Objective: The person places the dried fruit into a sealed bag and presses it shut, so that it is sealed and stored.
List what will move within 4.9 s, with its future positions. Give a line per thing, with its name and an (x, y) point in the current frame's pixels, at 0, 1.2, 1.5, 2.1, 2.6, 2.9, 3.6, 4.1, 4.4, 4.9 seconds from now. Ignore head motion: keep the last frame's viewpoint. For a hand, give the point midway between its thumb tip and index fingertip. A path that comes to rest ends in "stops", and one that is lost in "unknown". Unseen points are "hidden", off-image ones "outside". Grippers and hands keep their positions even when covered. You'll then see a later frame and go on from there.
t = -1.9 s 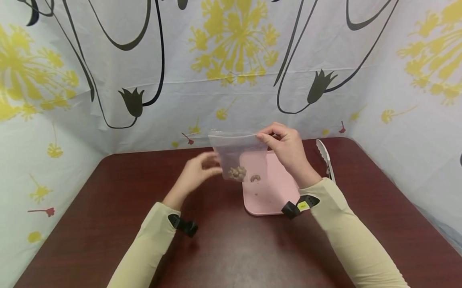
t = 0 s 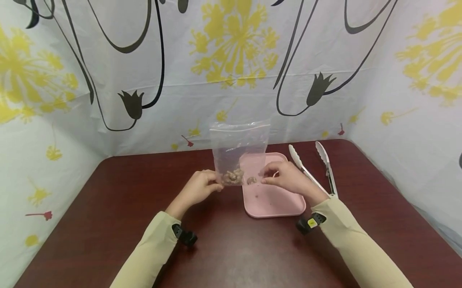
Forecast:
clear zip bag of dried fruit: (240, 154) (238, 164) (244, 155) (252, 161) (251, 161) (248, 163) (240, 166) stops
left hand: (226, 188) (233, 181) (234, 177) (233, 177) (232, 181) (230, 183) (221, 148) (219, 144) (219, 145) (227, 147)
right hand: (265, 178) (268, 185) (268, 186) (266, 178) (267, 157) (267, 147) (254, 146) (256, 145) stops

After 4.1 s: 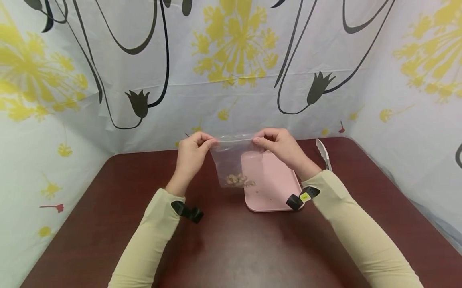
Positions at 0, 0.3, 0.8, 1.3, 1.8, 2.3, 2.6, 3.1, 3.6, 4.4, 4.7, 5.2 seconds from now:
clear zip bag of dried fruit: (238, 161) (237, 160) (238, 162) (239, 161) (241, 162) (240, 164) (242, 163) (241, 164) (239, 165) (240, 167) (241, 162) (246, 157)
left hand: (221, 141) (221, 141) (228, 143) (232, 145) (237, 143) (240, 143) (243, 144) (241, 144) (234, 147) (229, 150) (223, 151) (228, 167)
right hand: (256, 142) (257, 140) (257, 140) (254, 143) (253, 144) (246, 144) (245, 144) (246, 144) (249, 146) (255, 146) (256, 143) (263, 137)

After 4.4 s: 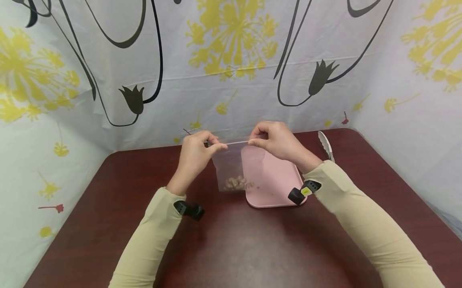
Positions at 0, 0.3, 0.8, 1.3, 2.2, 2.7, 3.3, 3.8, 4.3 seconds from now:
clear zip bag of dried fruit: (238, 165) (239, 159) (245, 154) (245, 152) (231, 157) (222, 165) (221, 170) (222, 174) hidden
left hand: (226, 147) (220, 148) (227, 164) (236, 175) (221, 185) (211, 187) (210, 194) (209, 194) unknown
right hand: (254, 143) (255, 139) (262, 133) (262, 127) (248, 127) (241, 133) (238, 143) (238, 149) unknown

